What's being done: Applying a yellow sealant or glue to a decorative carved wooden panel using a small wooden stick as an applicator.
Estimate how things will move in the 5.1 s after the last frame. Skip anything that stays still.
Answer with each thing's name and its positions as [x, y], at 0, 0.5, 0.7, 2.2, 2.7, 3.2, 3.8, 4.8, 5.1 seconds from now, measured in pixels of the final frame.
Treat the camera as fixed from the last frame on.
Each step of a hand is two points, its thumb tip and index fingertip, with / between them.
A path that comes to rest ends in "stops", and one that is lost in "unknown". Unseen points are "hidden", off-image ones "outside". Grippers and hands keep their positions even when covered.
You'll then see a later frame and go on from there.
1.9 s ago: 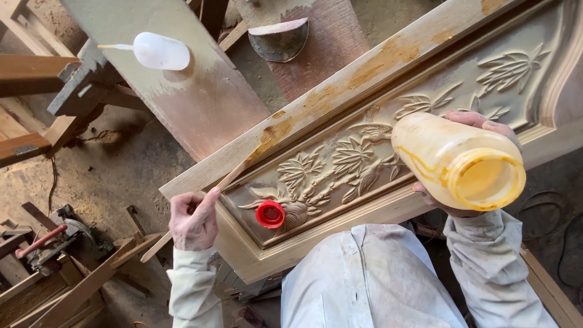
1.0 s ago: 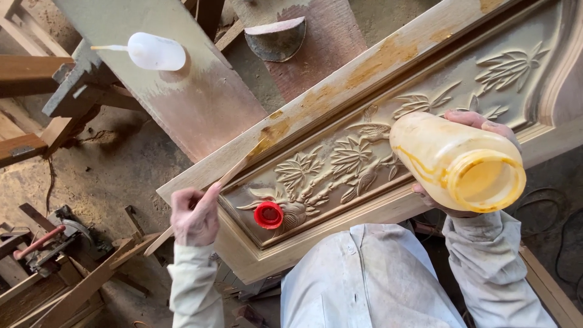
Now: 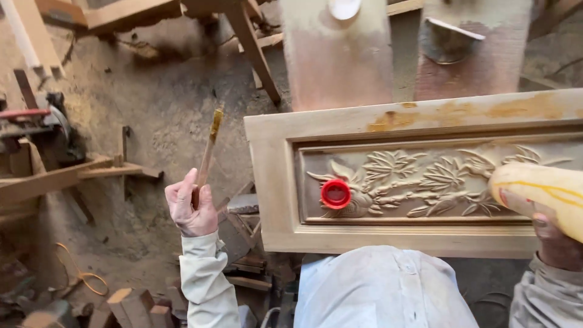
wooden applicator stick: [204, 169] [224, 198] [230, 197] [240, 197] [239, 200] [233, 201] [230, 204] stops
plastic bottle of yellow glue: [545, 196] [548, 189] [549, 186] [568, 188] [559, 190] [559, 189] [551, 197] [555, 202] [556, 200]
left hand: [210, 185]/[198, 173] [231, 197]/[224, 187] [240, 189]/[239, 180] [244, 193]/[247, 178] [249, 189]/[253, 173] [244, 190]/[248, 175] [242, 193]/[248, 177] [243, 190]/[242, 176] [238, 191]/[236, 177]

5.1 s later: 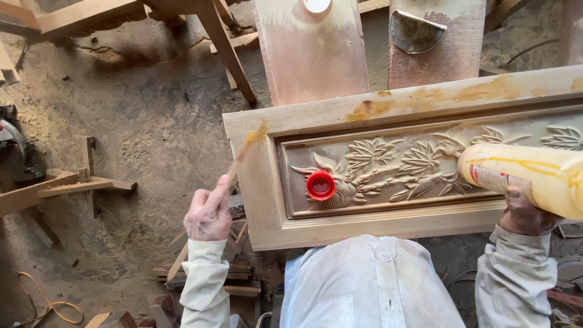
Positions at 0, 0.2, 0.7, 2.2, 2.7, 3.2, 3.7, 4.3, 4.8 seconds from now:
wooden applicator stick: [213, 206] [214, 197] [199, 179] [428, 242] [493, 199] [556, 147] [559, 120] [551, 124] [564, 117]
plastic bottle of yellow glue: [525, 176] [522, 173] [535, 165] outside outside outside outside outside outside
left hand: [225, 191]/[221, 177] [226, 186]/[226, 171] [202, 199]/[195, 189] [426, 238]/[447, 230] [496, 201]/[518, 188] [554, 153]/[563, 134] [554, 119]/[581, 101] [546, 121]/[569, 104] [563, 114]/[580, 98]
right hand: [512, 187]/[575, 178] [520, 182]/[565, 167] [538, 178]/[582, 167] outside outside outside outside outside outside

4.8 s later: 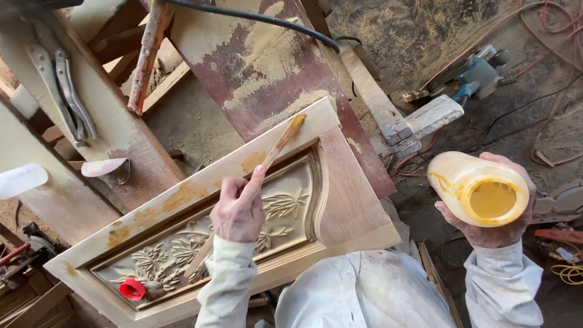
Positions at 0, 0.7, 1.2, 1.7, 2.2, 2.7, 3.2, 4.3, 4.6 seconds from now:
wooden applicator stick: [244, 196] [245, 188] [245, 207] [215, 242] [206, 235] [208, 225] [208, 220] [140, 264] [142, 263]
plastic bottle of yellow glue: [475, 187] [470, 184] [471, 185] [467, 206] [442, 233] [448, 242] [449, 239] [435, 247] [447, 224]
left hand: [254, 185]/[257, 169] [259, 176]/[265, 159] [258, 197]/[262, 178] [231, 228]/[226, 216] [218, 220]/[221, 202] [225, 209]/[229, 192] [222, 204]/[228, 188] [164, 241]/[166, 224] [166, 242]/[168, 228]
right hand: [439, 204]/[501, 164] [432, 203]/[497, 162] [434, 201]/[490, 160] [432, 220]/[479, 176] [408, 242]/[463, 208] [411, 249]/[467, 213] [411, 248]/[464, 211] [406, 259]/[455, 222] [432, 238]/[453, 210]

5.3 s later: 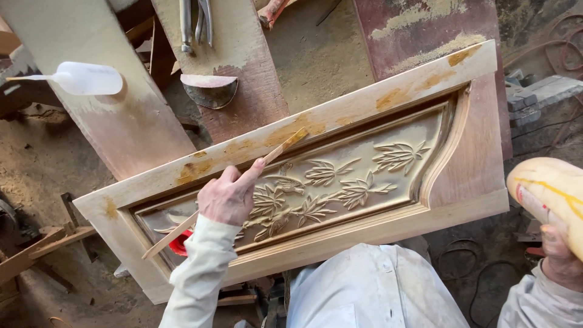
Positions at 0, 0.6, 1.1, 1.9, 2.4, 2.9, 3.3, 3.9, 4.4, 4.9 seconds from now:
wooden applicator stick: [225, 193] [221, 199] [221, 192] [332, 286] [342, 267] [355, 266] [372, 250] [379, 227] [304, 259] [303, 232]
plastic bottle of yellow glue: [552, 198] [526, 209] [527, 209] [477, 215] [462, 211] [456, 207] [446, 201] [455, 199] [465, 201] [463, 199]
left hand: [254, 178]/[261, 161] [252, 178]/[262, 160] [251, 173]/[258, 156] [448, 263]/[431, 241] [429, 248]/[416, 227] [425, 237]/[413, 225] [432, 240]/[430, 225] [438, 232]/[433, 222] [314, 262]/[327, 248] [288, 242]/[295, 220]
right hand: [542, 227]/[547, 187] [486, 227]/[546, 177] [485, 224]/[543, 175] [431, 227]/[506, 205] [425, 217]/[485, 192] [425, 212]/[477, 186] [408, 205]/[459, 181] [414, 203]/[471, 177] [425, 207]/[495, 178] [421, 201]/[491, 176]

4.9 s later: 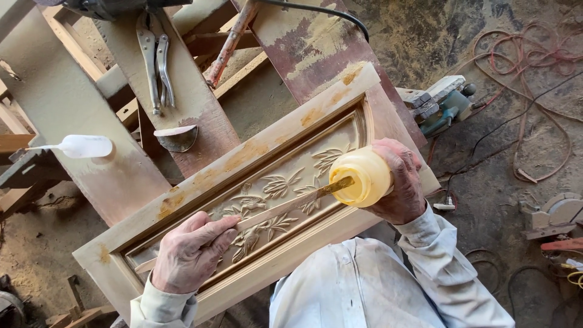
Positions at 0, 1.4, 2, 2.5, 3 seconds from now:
wooden applicator stick: [244, 225] [189, 214] [190, 218] [194, 212] [197, 206]
plastic bottle of yellow glue: [366, 175] [380, 170] stops
left hand: [233, 235]/[236, 216] [191, 218]/[200, 208] [191, 222]/[198, 211] [194, 220]/[199, 209] [195, 214]/[201, 202]
right hand: [342, 187]/[373, 150] [356, 188]/[389, 142] [360, 184]/[391, 140] stops

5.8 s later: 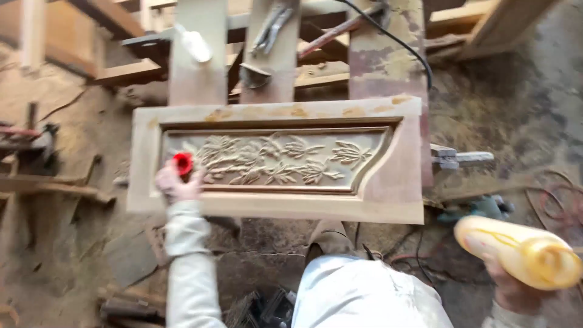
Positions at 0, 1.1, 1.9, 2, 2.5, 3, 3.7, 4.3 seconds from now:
wooden applicator stick: hidden [542, 322] outside outside outside outside hidden outside
plastic bottle of yellow glue: [516, 251] [485, 302] outside outside outside outside outside outside
red bottle cap: [182, 163] [392, 180] outside outside outside outside hidden hidden
left hand: [198, 167]/[186, 170] [396, 186]/[388, 175] outside outside outside outside unknown
right hand: [486, 256]/[542, 237] outside/[485, 290] outside outside outside outside outside outside

